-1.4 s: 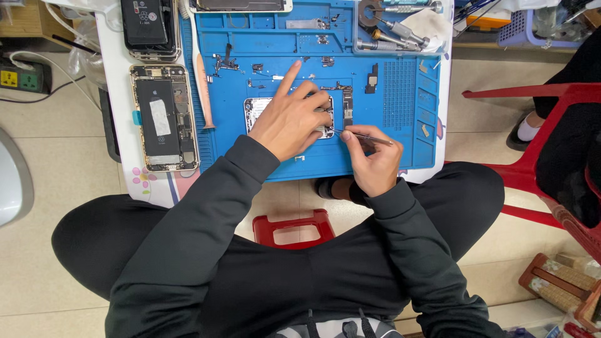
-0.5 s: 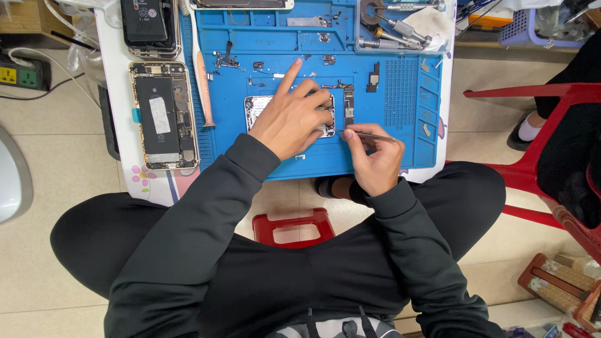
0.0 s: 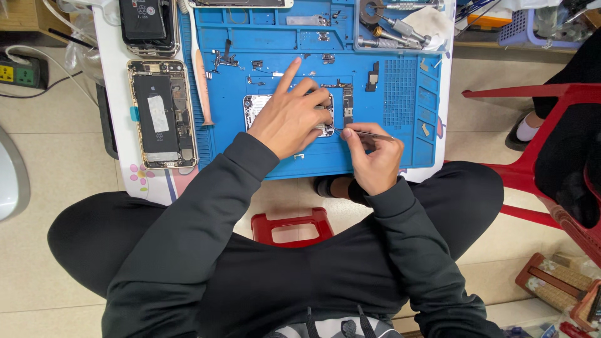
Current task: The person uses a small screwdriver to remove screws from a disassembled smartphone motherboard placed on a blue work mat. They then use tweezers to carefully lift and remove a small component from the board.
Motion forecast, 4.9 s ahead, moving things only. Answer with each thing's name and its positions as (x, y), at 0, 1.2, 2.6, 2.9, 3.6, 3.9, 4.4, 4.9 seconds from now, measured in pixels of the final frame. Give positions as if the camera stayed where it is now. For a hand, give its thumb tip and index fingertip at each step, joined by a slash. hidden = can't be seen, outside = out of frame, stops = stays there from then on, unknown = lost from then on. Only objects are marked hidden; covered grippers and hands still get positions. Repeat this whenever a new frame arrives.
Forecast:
metal tweezers: (368, 134) (439, 94) (414, 106) stops
silver precision screwdriver: (405, 29) (405, 29) (404, 27) (412, 22) (368, 118) (366, 114) (361, 118) (359, 118)
right hand: (347, 130)/(346, 129) (441, 99)/(439, 82) (407, 30)/(407, 20) (411, 29)/(415, 19) (356, 116)/(358, 111) (352, 115)/(353, 112) (344, 121)/(345, 117) (343, 121)/(343, 119)

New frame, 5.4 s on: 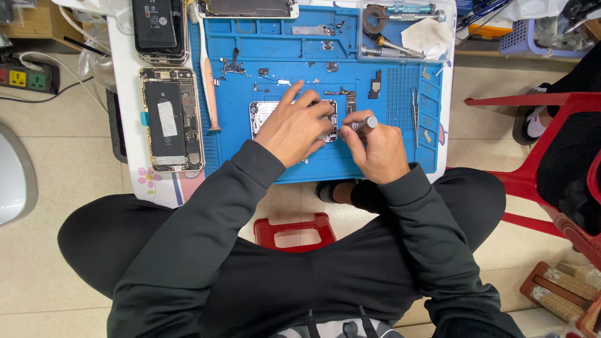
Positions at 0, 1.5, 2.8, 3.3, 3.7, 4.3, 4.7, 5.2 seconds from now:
silver precision screwdriver: (362, 124) (344, 130) (335, 118) stops
right hand: (346, 127)/(347, 125) (348, 126)/(342, 122) (344, 122)/(337, 112) (341, 123)/(337, 115) (339, 122)/(337, 111) (342, 120)/(338, 114) (339, 122)/(334, 117) (337, 122)/(332, 118)

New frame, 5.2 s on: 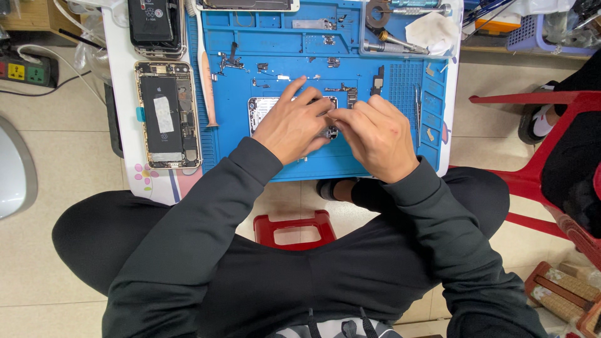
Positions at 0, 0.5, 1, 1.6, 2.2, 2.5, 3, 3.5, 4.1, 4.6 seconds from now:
silver precision screwdriver: (333, 118) (350, 125) (378, 109) (363, 113) (358, 115) (358, 115) (360, 114) (357, 115) (396, 112) (448, 68)
right hand: (336, 119)/(332, 115) (339, 123)/(340, 102) (359, 108)/(358, 112) (345, 116)/(349, 117) (341, 117)/(346, 118) (341, 117)/(346, 118) (343, 117)/(345, 118) (341, 117)/(344, 118) (370, 108)/(373, 111) (425, 61)/(435, 62)

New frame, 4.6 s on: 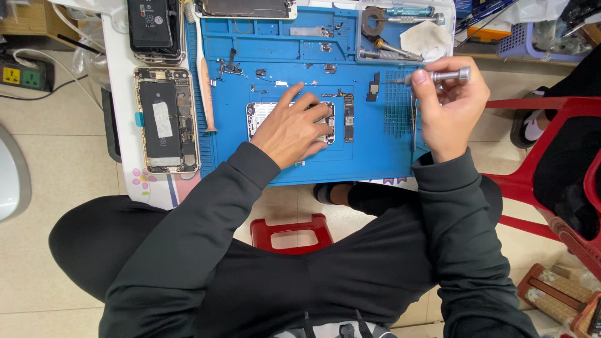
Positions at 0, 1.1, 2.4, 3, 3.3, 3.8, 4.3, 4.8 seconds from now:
metal tweezers: (414, 122) (414, 122) (434, 138) (419, 123) (399, 130) (353, 155) (321, 181) (318, 182)
silver precision screwdriver: (441, 76) (407, 38) (409, 45) stops
left hand: (325, 146)/(325, 133) (323, 144)/(327, 124) (325, 143)/(326, 124) (324, 143)/(327, 125) (318, 143)/(325, 124) (316, 138)/(321, 128) stops
right hand: (418, 69)/(428, 70) (406, 39)/(403, 29) (425, 106)/(421, 100) (392, 109)/(393, 97) (363, 127)/(362, 129) (328, 148)/(330, 145) (310, 174)/(305, 172) (306, 179)/(305, 177)

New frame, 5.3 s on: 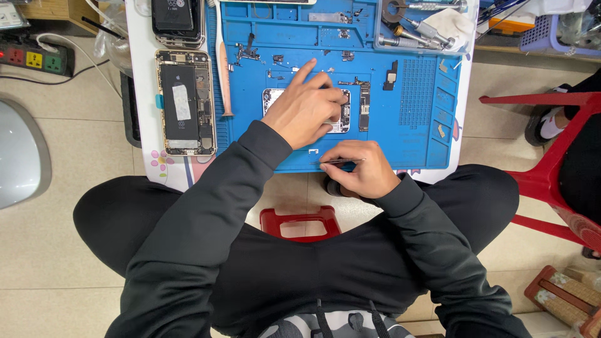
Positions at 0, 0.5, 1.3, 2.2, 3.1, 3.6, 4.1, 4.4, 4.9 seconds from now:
metal tweezers: (340, 161) (349, 155) (392, 120) (397, 120) (383, 141) (381, 141) (383, 139) (383, 137) (394, 122)
left hand: (329, 122)/(330, 123) (336, 116)/(331, 119) (342, 116)/(342, 114) (344, 118)/(339, 115) (342, 114)/(336, 112) stops
right hand: (322, 164)/(321, 164) (328, 157)/(328, 157) (364, 117)/(364, 114) (366, 118)/(367, 116) (361, 122)/(355, 126) (359, 122)/(353, 126) (362, 121)/(354, 123) (361, 121)/(356, 121) (372, 115)/(370, 113)

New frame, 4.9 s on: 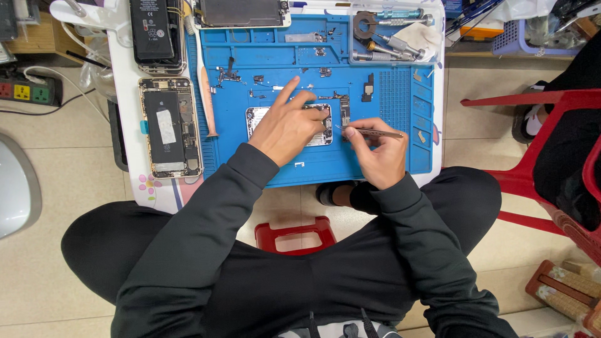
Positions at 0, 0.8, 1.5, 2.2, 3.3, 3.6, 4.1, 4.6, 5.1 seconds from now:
metal tweezers: (372, 132) (365, 138) (362, 139) (359, 138) (359, 139) (359, 139) (359, 139) (359, 139) (390, 128)
right hand: (351, 127)/(349, 125) (346, 131)/(345, 133) (344, 131)/(343, 133) (342, 132)/(341, 132) (344, 131)/(341, 131) (342, 131)/(341, 132) (343, 131)/(341, 132) (343, 131)/(341, 132) (366, 117)/(368, 116)

